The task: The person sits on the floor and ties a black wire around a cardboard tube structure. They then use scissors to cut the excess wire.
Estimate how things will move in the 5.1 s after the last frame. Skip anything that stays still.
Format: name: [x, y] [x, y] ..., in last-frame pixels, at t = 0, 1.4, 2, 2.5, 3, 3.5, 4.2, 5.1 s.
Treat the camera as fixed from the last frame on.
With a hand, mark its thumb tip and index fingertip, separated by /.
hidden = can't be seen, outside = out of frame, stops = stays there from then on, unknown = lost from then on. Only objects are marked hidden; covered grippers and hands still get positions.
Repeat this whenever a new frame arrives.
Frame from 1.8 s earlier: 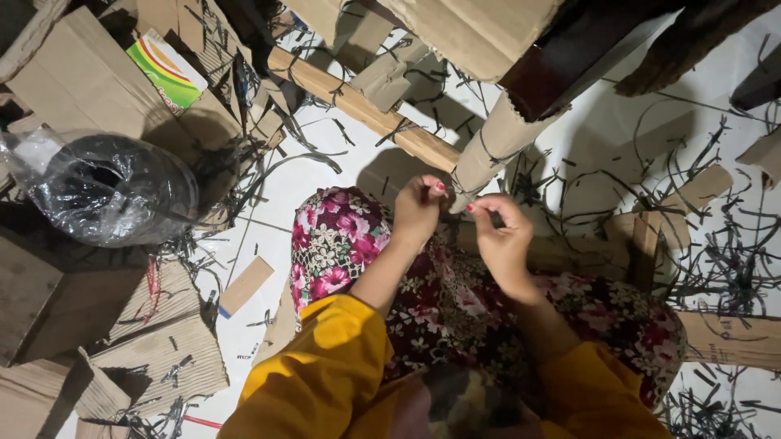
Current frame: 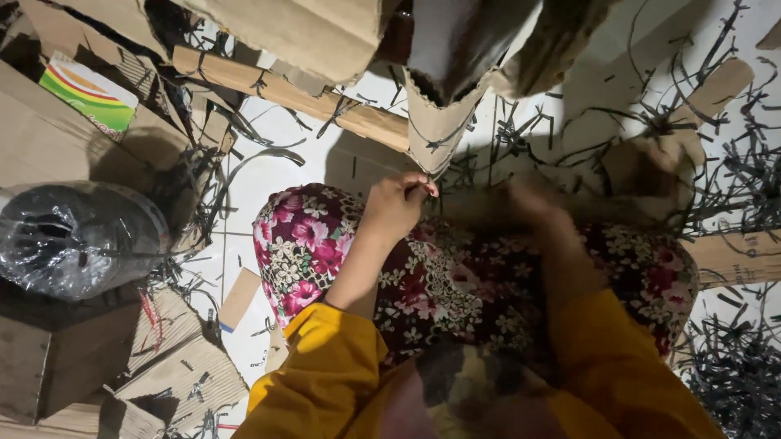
black-handled scissors: hidden [515, 236] [486, 223] [510, 213] [484, 210] stops
black plastic string: [436, 190] [422, 192] [418, 193] [452, 222] [495, 204] [483, 213] [475, 249] [464, 168]
left hand: [430, 187]/[432, 184] [402, 191]/[419, 194] [405, 209]/[406, 212] [445, 231]/[449, 230] [485, 236]/[477, 216] [469, 198]/[469, 190] [482, 284]/[464, 265] [405, 170]/[411, 173]
right hand: [519, 185]/[522, 171] [545, 268]/[516, 227] [486, 249]/[495, 236] [524, 212]/[537, 206] [530, 184]/[519, 182] [495, 210]/[495, 204] [495, 241]/[492, 239] [540, 160]/[538, 153]

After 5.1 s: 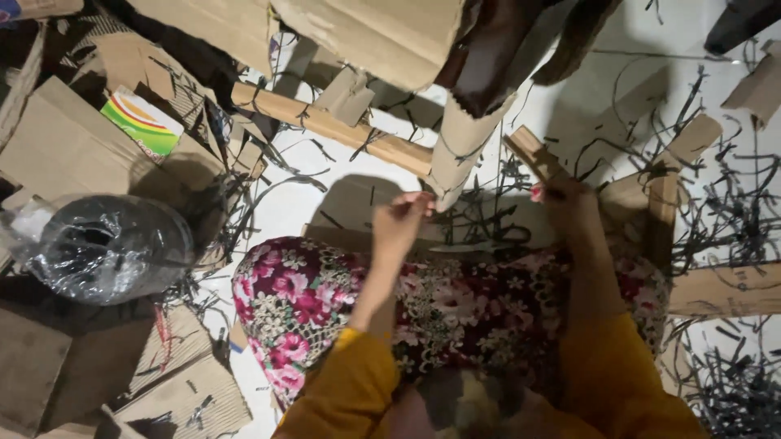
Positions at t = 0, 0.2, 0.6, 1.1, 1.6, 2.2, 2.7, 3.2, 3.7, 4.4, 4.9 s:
black plastic string: [478, 200] [456, 186] [442, 198] [445, 196] [444, 188] [446, 189] [454, 206] [454, 208] [448, 211] [444, 203] [429, 198]
left hand: [431, 197]/[433, 201] [402, 187]/[401, 187] [399, 210]/[399, 206] [400, 214]/[402, 208] [398, 211]/[394, 196] [402, 226]/[406, 234] [447, 230]/[458, 228] [446, 216]/[447, 220] [454, 213]/[451, 219] [447, 206]/[446, 205] [427, 205]/[419, 198]
right hand: [544, 197]/[541, 191] [520, 179]/[516, 176] [473, 194]/[477, 178] [501, 203]/[500, 197] [478, 184]/[476, 175] [477, 194]/[473, 189] [469, 209]/[465, 199] [455, 224]/[463, 227] [454, 220]/[453, 217] stops

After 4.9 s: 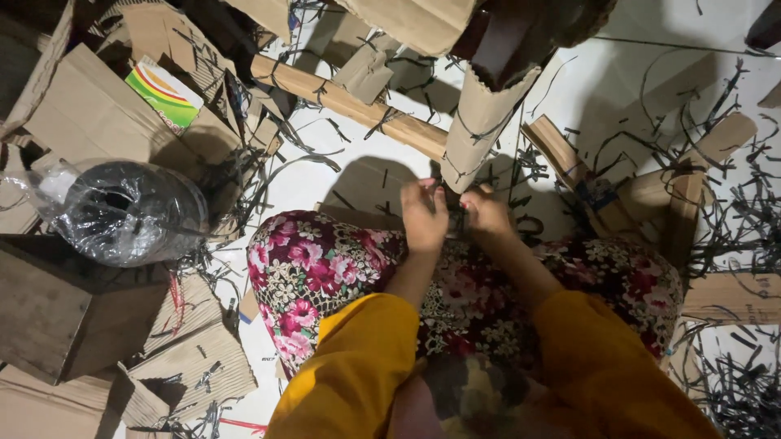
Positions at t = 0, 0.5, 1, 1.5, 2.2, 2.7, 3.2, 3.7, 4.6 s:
black plastic string: [442, 183] [453, 198] [453, 193] [459, 198] [456, 192] [459, 193] [447, 189] [452, 194] [464, 204]
left hand: [439, 190]/[432, 182] [440, 196]/[450, 210] [434, 195]/[447, 200] [442, 193]/[450, 197] [461, 196]/[467, 196] [464, 197]/[463, 197] [457, 202]/[433, 180] [455, 197]/[435, 187] [462, 204]/[456, 202]
right hand: [462, 205]/[460, 201] [473, 191]/[467, 196] [476, 189]/[473, 188] [464, 202]/[465, 202] [466, 219]/[461, 211] [462, 201]/[463, 196] [463, 201]/[459, 199] [462, 202]/[459, 198] [466, 208]/[473, 205]

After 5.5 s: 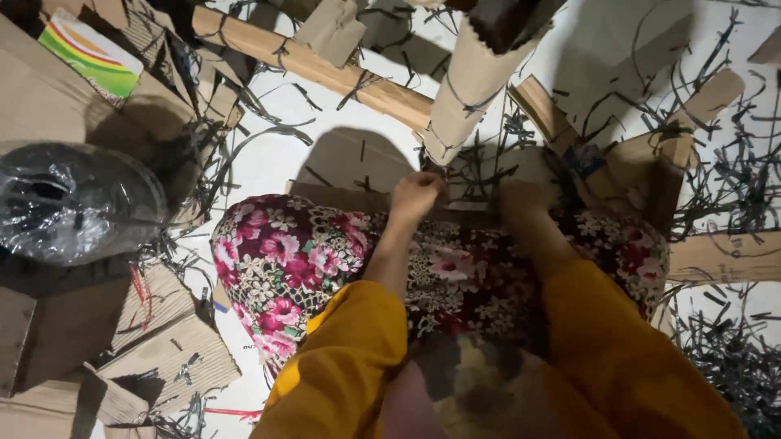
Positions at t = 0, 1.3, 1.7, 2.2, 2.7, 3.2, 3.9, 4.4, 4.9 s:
black-handled scissors: hidden [488, 196] [487, 191] [488, 197] [487, 201] [507, 212] hidden hidden hidden
black plastic string: [437, 177] [434, 184] [431, 182] [431, 188] hidden hidden hidden [517, 186] [487, 202]
left hand: [442, 181]/[439, 180] [439, 187]/[445, 190] [441, 189]/[446, 191] [443, 195]/[440, 198] [420, 198]/[420, 203] [474, 219]/[473, 213] [478, 218]/[485, 214] [490, 182]/[489, 184] [452, 167]/[461, 177]
right hand: [510, 207]/[513, 206] [515, 215]/[518, 198] [534, 211]/[539, 199] [516, 211]/[531, 221] [533, 221]/[528, 203] [550, 192]/[547, 186] [578, 155]/[571, 155] [531, 186]/[528, 169] [529, 224]/[518, 218]

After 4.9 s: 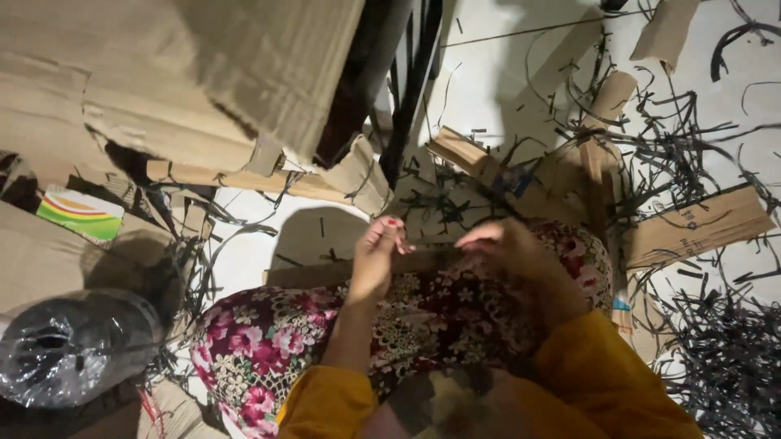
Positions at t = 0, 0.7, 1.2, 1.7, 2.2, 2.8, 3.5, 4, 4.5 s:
black-handled scissors: hidden hidden hidden hidden [455, 281] [410, 277] [400, 277] [407, 274] [411, 273]
black plastic string: [427, 243] [448, 249] [383, 231] [312, 222] [288, 226] [292, 234] [287, 273] [324, 266] [299, 255]
left hand: [388, 222]/[400, 227] [423, 270]/[425, 270] [369, 251]/[382, 243] [304, 235]/[313, 230] [282, 234]/[288, 229] [282, 239]/[291, 236] [286, 282]/[287, 284] [325, 272]/[321, 269] [281, 256]/[286, 266]
right hand: [469, 252]/[459, 249] [501, 183]/[497, 169] [495, 216]/[498, 213] [474, 205]/[481, 214] [490, 294]/[466, 280] [430, 324]/[407, 274] [404, 299]/[400, 314] [442, 296]/[421, 329] [418, 314]/[420, 311]

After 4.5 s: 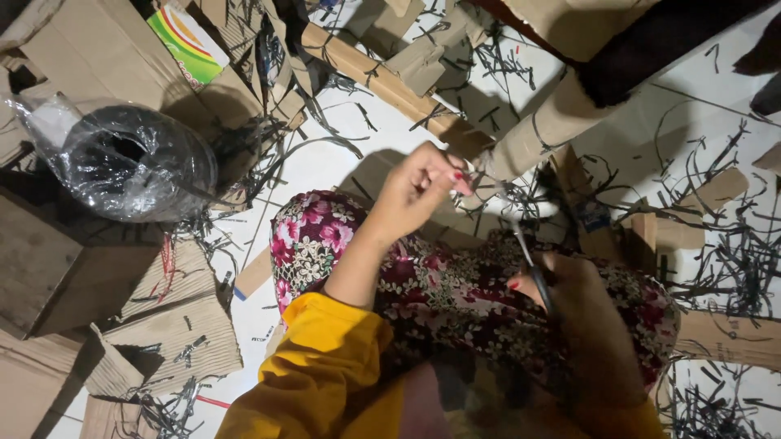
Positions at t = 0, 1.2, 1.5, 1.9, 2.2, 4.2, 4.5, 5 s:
black-handled scissors: [526, 250] [452, 147] [464, 133] [454, 141] [448, 144] [447, 240] [451, 225] [458, 225]
black plastic string: [470, 179] [426, 149] [411, 137] [439, 160] [411, 144] [386, 154] stops
left hand: [450, 172]/[451, 183] [406, 142]/[417, 140] [408, 138]/[416, 133] [444, 159]/[443, 149] [407, 136]/[422, 145] [402, 152]/[421, 154] [395, 153]/[414, 160] [390, 158]/[404, 174]
right hand: [516, 290]/[516, 288] [422, 181]/[431, 164] [428, 174]/[434, 171] [428, 171]/[436, 171] [420, 176]/[426, 159] [477, 263]/[418, 282] [473, 244]/[418, 265] [478, 244]/[433, 272]

